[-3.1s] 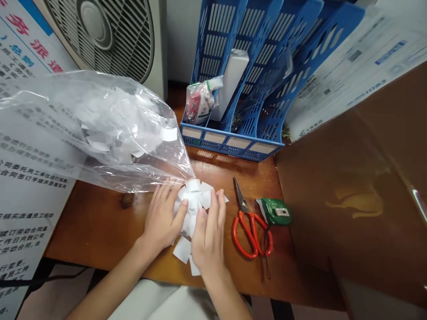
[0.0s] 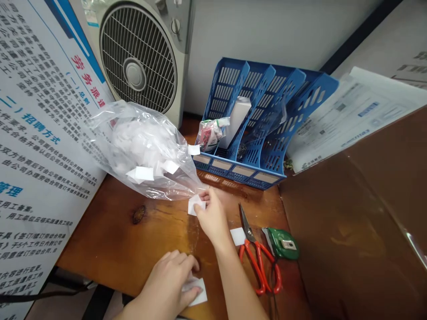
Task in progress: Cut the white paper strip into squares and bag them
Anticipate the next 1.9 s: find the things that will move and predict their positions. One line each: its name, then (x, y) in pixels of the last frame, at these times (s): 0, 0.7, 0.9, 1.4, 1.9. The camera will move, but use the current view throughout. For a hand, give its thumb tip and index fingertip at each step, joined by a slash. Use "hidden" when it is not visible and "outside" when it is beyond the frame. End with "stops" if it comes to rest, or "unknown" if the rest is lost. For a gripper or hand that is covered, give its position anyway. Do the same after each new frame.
pair of white paper squares: (195, 290) (142, 186) hidden hidden hidden
white paper square: (196, 205) (192, 199) (190, 197) (186, 191) (186, 191)
left hand: (193, 291)/(196, 277) (155, 180)/(153, 181) (159, 166)/(151, 152) (152, 212)/(154, 197) (183, 235)/(188, 230)
right hand: (201, 203)/(203, 197) (198, 158)/(192, 150) (201, 146)/(196, 147) (262, 208)/(256, 203) (245, 235)/(241, 235)

